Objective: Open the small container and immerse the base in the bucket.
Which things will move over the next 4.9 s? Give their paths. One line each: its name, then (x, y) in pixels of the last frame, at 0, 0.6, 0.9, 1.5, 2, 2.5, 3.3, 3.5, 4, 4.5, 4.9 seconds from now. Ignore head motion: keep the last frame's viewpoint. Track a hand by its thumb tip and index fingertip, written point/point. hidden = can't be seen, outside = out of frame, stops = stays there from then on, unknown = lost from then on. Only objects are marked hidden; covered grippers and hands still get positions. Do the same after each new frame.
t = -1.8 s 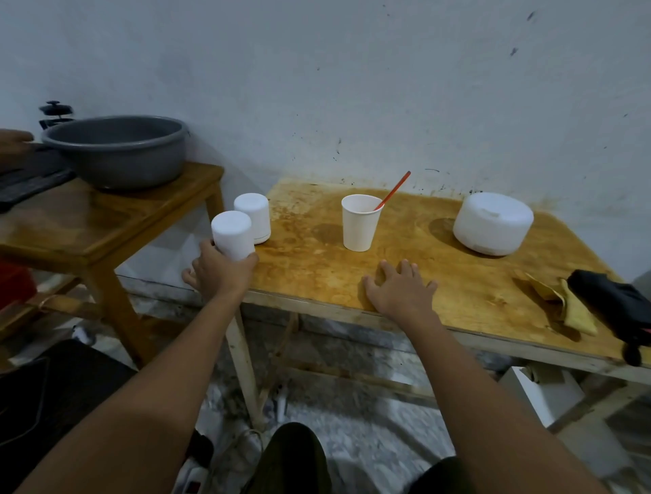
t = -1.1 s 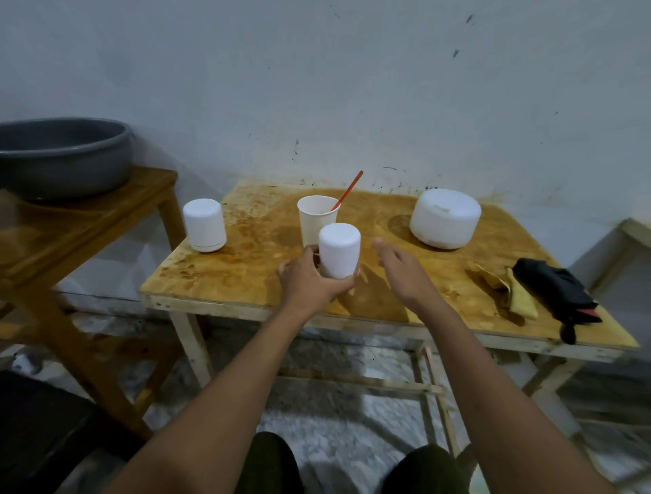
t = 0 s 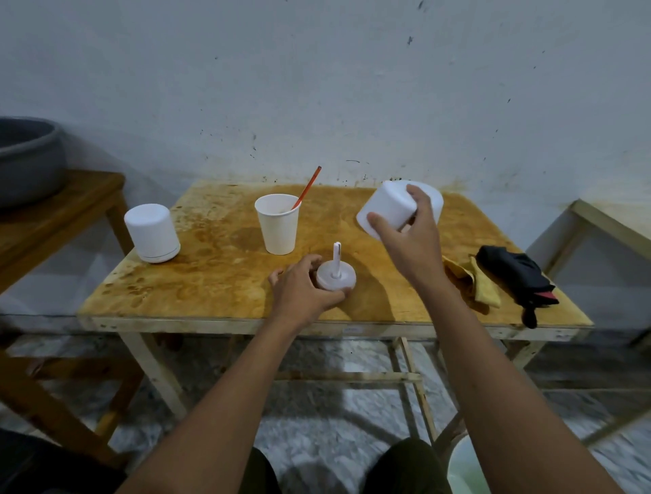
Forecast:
small white cylindrical container cover: (387, 210) (386, 248) stops
round white container base with stem: (336, 275) (336, 276) (336, 273) (447, 334) (559, 459) outside (547, 486) (545, 485) (540, 486) (541, 489) outside
left hand: (349, 283)/(324, 255) (348, 284)/(326, 255) (351, 280)/(330, 258) (458, 366)/(457, 316) outside/(554, 426) (499, 482)/(469, 450) (448, 461)/(456, 458) (448, 459)/(456, 458) (448, 460)/(456, 456) (448, 459)/(456, 456) (454, 461)/(456, 459)
right hand: (373, 214)/(409, 184) (373, 254)/(406, 224) (373, 263)/(368, 263) (468, 324)/(444, 325) (583, 460)/(562, 443) outside outside/(557, 485) outside/(557, 482) outside/(555, 487) outside/(559, 493) outside/(548, 491)

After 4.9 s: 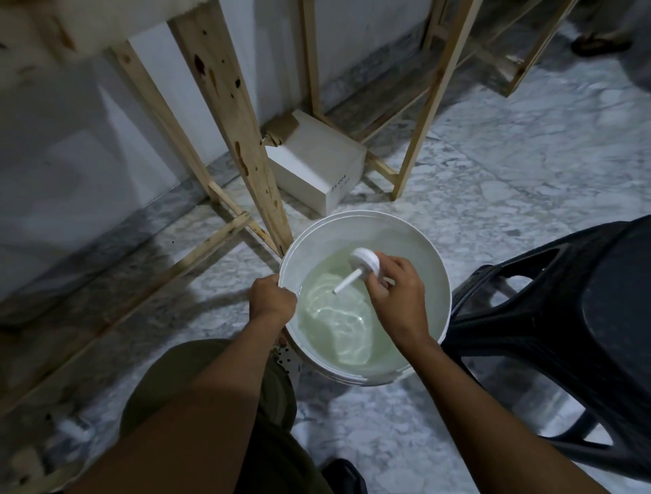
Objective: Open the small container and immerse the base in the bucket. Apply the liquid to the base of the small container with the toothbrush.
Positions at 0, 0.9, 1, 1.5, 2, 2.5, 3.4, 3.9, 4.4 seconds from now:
round white container base with stem: (364, 263) (107, 195) outside hidden hidden hidden hidden hidden hidden
left hand: (284, 291)/(289, 284) (157, 287)/(59, 117) unknown
right hand: (368, 269)/(369, 251) (165, 155)/(174, 169) outside unknown

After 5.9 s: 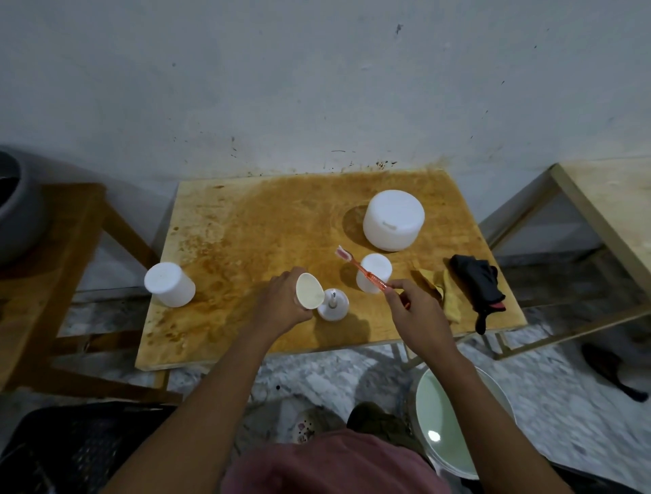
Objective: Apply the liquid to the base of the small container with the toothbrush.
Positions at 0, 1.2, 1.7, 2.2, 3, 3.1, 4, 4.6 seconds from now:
white paper cup: (307, 291) (303, 285) (277, 264) stops
red-orange toothbrush: (370, 276) (369, 277) (370, 295) (367, 308) (367, 318) (365, 320) (363, 323) (358, 310)
left hand: (312, 313)/(306, 277) (320, 301)/(303, 272) (297, 265)/(266, 249) (297, 274)/(255, 260) (345, 313)/(324, 290) stops
right hand: (388, 287)/(384, 282) (386, 287)/(382, 286) (384, 306)/(380, 308) (382, 315)/(377, 317) (383, 334)/(371, 314) (383, 336)/(371, 317) (380, 338)/(366, 319) (375, 320)/(361, 304)

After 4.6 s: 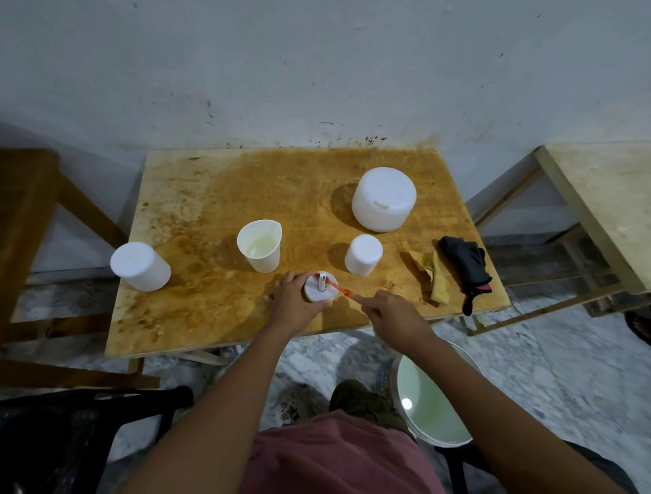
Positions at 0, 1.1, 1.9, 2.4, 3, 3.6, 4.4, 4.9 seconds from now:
red-orange toothbrush: (348, 293) (337, 308) (357, 300) (356, 275) (353, 294) (353, 282) stops
right hand: (365, 303)/(351, 287) (351, 322)/(337, 303) (368, 308)/(359, 297) (372, 276)/(363, 273) (367, 296)/(356, 299) (371, 285)/(363, 285) (370, 278)/(363, 279) (372, 283)/(362, 283)

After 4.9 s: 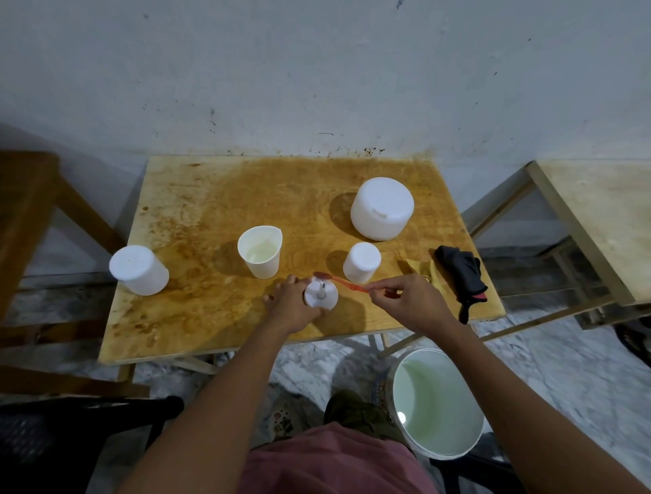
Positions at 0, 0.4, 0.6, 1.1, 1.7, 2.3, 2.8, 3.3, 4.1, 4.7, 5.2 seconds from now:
red-orange toothbrush: (353, 286) (352, 288) (350, 295) (345, 307) (342, 321) (335, 323) (337, 321) (336, 323) (346, 314) (355, 299) (359, 309)
left hand: (326, 307)/(311, 275) (325, 307)/(311, 277) (327, 306)/(312, 282) (337, 304)/(311, 284) (341, 298)/(312, 294) (342, 301)/(312, 296) (342, 301)/(311, 295) (342, 301)/(313, 294) (341, 306)/(315, 295) (334, 313)/(320, 285) (337, 314)/(321, 284)
right hand: (372, 289)/(362, 289) (367, 294)/(357, 290) (369, 304)/(356, 297) (355, 324)/(350, 307) (348, 335)/(347, 313) (335, 336)/(318, 326) (339, 338)/(331, 318) (335, 339)/(329, 317) (354, 327)/(346, 309) (372, 303)/(359, 295) (375, 318)/(365, 306)

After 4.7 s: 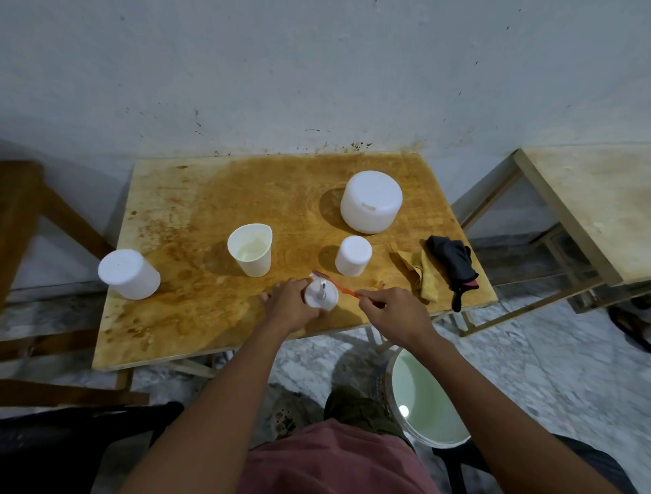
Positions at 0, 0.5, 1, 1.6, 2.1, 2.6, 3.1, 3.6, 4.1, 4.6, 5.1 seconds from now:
red-orange toothbrush: (347, 291) (351, 301) (345, 310) (343, 303) (343, 306) (342, 316) (338, 317) (342, 300) (346, 300) (352, 300) (351, 309)
left hand: (327, 307)/(313, 280) (331, 308)/(314, 279) (331, 308)/(314, 282) (332, 308)/(313, 282) (331, 307)/(313, 280) (333, 303)/(309, 288) (333, 299)/(303, 291) (328, 305)/(310, 280) (338, 303)/(304, 282) (333, 305)/(316, 278) (328, 298)/(309, 277)
right hand: (364, 294)/(351, 288) (368, 309)/(358, 298) (356, 330)/(351, 309) (355, 324)/(351, 299) (359, 320)/(354, 305) (356, 330)/(352, 314) (351, 330)/(347, 311) (356, 313)/(350, 298) (360, 313)/(353, 297) (366, 309)/(358, 297) (362, 317)/(352, 301)

